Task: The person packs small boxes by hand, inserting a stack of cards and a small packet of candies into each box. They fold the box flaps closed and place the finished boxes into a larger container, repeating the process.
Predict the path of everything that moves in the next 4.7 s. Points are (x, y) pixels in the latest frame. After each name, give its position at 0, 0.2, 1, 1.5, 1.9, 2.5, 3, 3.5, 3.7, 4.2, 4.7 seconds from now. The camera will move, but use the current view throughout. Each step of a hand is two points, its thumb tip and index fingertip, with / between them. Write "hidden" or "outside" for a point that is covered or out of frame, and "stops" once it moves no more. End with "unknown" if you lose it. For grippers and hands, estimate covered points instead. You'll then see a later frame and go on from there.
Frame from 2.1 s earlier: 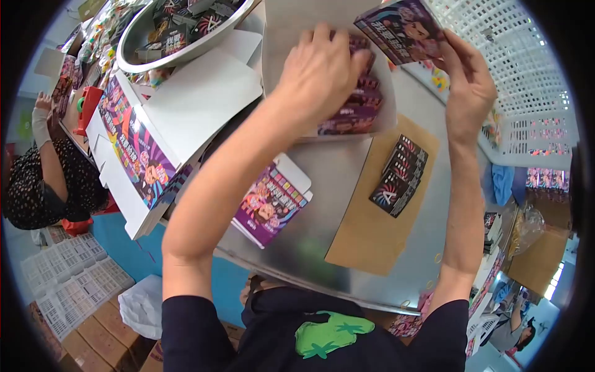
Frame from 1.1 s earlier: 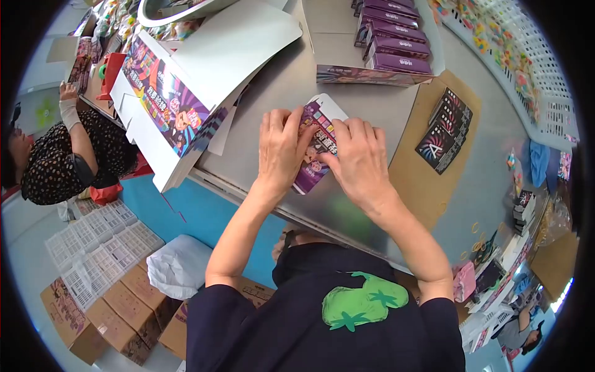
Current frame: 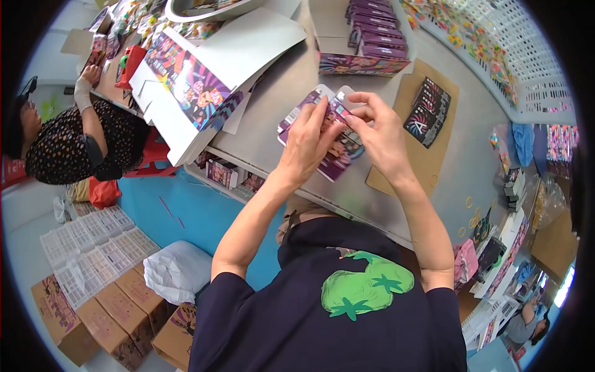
small purple printed box: (338, 141) (377, 167) (379, 212) (385, 222) (385, 221) (387, 222) (385, 224) (382, 217) (380, 215) (379, 212) (382, 211)
left hand: (337, 124)/(329, 103) (374, 149)/(370, 132) (371, 182)/(372, 178) (388, 191)/(388, 190) (391, 194)/(390, 196) (393, 199)/(398, 195) (386, 208)/(392, 204) (382, 196)/(388, 188) (383, 194)/(386, 187) (379, 185)/(380, 186) (383, 181)/(384, 179)
right hand: (349, 118)/(351, 109) (382, 136)/(387, 124) (399, 198)/(397, 185) (410, 200)/(403, 194) (411, 204)/(403, 198) (409, 207)/(403, 202) (405, 216)/(402, 206) (388, 222)/(391, 202) (388, 219)/(390, 200) (390, 215)/(390, 194) (395, 205)/(392, 189)

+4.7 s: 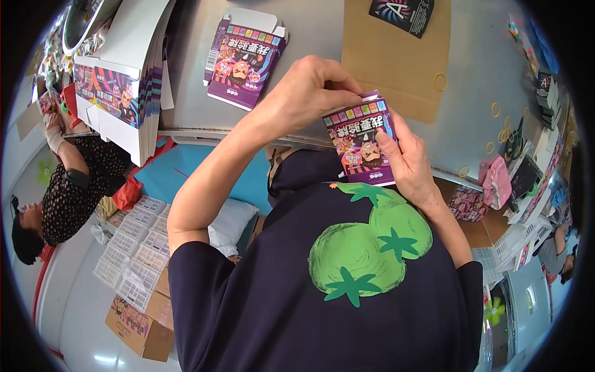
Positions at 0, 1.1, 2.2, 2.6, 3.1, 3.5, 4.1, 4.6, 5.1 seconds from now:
small purple printed box: (363, 141) (375, 133) (382, 138) (399, 114) (342, 55) (337, 53) (345, 52) (340, 49) (336, 51)
stack of black playing cards: (399, 13) (399, 13) (399, 13) (399, 13) (399, 13) (392, 27) (388, 34) (388, 31) (384, 34)
left hand: (355, 99)/(358, 95) (350, 85)/(354, 78) (360, 112)/(371, 82) (371, 132)/(400, 68) (348, 91)/(344, 51) (350, 87)/(339, 48) (364, 94)/(349, 48) (355, 95)/(342, 50) (353, 100)/(340, 52)
right hand: (380, 132)/(376, 104) (397, 109)/(390, 74) (396, 110)/(387, 77) (464, 116)/(451, 91) (492, 137)/(500, 128) (395, 59)/(402, 16) (398, 53)/(410, 4) (399, 51)/outside (400, 63)/(396, 13)

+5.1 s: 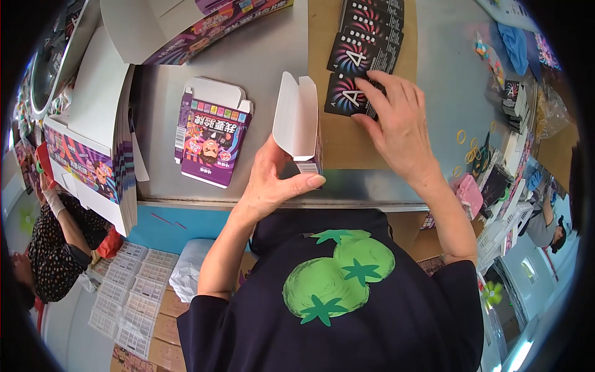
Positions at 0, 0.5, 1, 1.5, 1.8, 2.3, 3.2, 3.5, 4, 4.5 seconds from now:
small purple printed box: (304, 126) (299, 128) (299, 127) (309, 136) (303, 142) (304, 162) (358, 109) (358, 97) (340, 129) (345, 163)
stack of black playing cards: (351, 96) (346, 111) (347, 112) (345, 119) (343, 116) (382, 125) (375, 99) (367, 83) (356, 112) (357, 151)
left hand: (324, 182)/(307, 121) (319, 183)/(303, 124) (318, 182)/(303, 122) (323, 178)/(318, 127) (320, 184)/(315, 135) (279, 188)/(315, 156) (316, 109)/(351, 123) (313, 95)/(348, 118) (299, 129)/(338, 136) (312, 162)/(350, 149)
right hand: (366, 119)/(363, 70) (361, 131)/(360, 79) (364, 110)/(369, 63) (380, 85)/(385, 61) (357, 131)/(362, 100) (394, 129)/(392, 103) outside outside (478, 38)/(478, 39) (406, 141)/(401, 131)

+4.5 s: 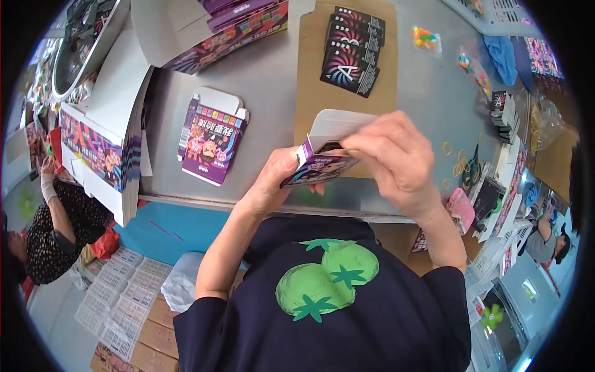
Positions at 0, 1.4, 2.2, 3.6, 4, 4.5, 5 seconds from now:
small purple printed box: (323, 162) (335, 147) (328, 19) hidden hidden hidden hidden
small purple printed box: (213, 139) (213, 139) (213, 139) (222, 147) (310, 166) (319, 199) (325, 221)
left hand: (288, 153)/(331, 154) (319, 158)/(323, 137) (196, 2)/outside (213, 132)/(196, 116) (290, 155)/(284, 135) (299, 172)/(302, 164) (316, 189)/(318, 186)
right hand: (370, 134)/(363, 124) (365, 151)/(355, 138) (385, 25)/(389, 12) (229, 133)/(235, 123) (334, 135)/(344, 113) (348, 179)/(349, 163) (351, 190)/(342, 187)

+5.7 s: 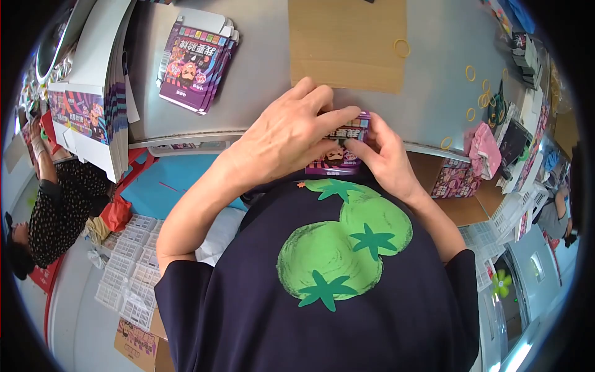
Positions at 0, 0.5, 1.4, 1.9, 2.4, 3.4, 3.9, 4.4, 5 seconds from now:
small purple printed box: (338, 144) (364, 101) (324, 30) (321, 32) (310, 37) (290, 50) (281, 46) (247, 69) (298, 83)
stack of black playing cards: outside outside outside outside (334, 15) (331, 39) (333, 50) (334, 50) (350, 58)
left hand: (330, 134)/(349, 108) (325, 111)/(346, 50) (332, 81)/(296, 6) (330, 82)/(296, 7) (329, 85)/(289, 11) (313, 89)/(287, 42) (312, 82)/(285, 36) (292, 116)/(265, 64) (286, 112)/(314, 94)
right hand: (351, 135)/(344, 113) (447, 117)/(458, 95) (353, 17)/outside (353, 12)/outside (353, 38)/outside (348, 64)/(347, 21) (348, 74)/(346, 32) (347, 71)/(348, 28) (396, 56)/(364, 35)

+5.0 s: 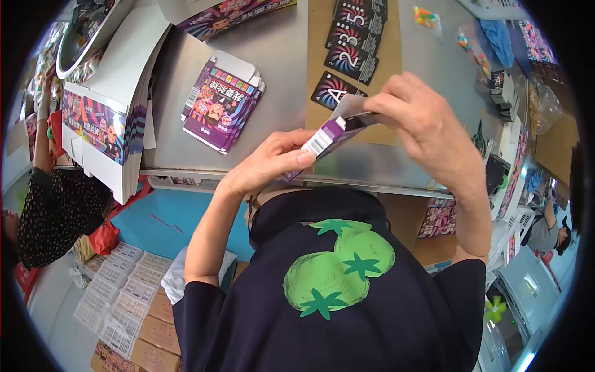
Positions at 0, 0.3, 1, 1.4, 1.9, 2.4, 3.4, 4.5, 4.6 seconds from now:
small purple printed box: (325, 139) (334, 120) (331, 107) (333, 150) (321, 161) (300, 144) (300, 143) outside outside
clear packet of colorful candies: (427, 19) (427, 19) (374, 76) (349, 141) hidden hidden hidden hidden hidden
left hand: (313, 161)/(327, 147) (338, 123)/(347, 127) (306, 99)/(338, 117) (307, 147)/(332, 152) (291, 165)/(325, 150) (268, 156)/(272, 134) (284, 156)/(286, 138) outside outside
right hand: (394, 119)/(373, 102) (364, 99)/(350, 62) (407, 66)/(408, 54) (381, 132)/(375, 119) (362, 167)/(349, 154) (327, 144)/(318, 128) (335, 145)/(318, 135) outside outside

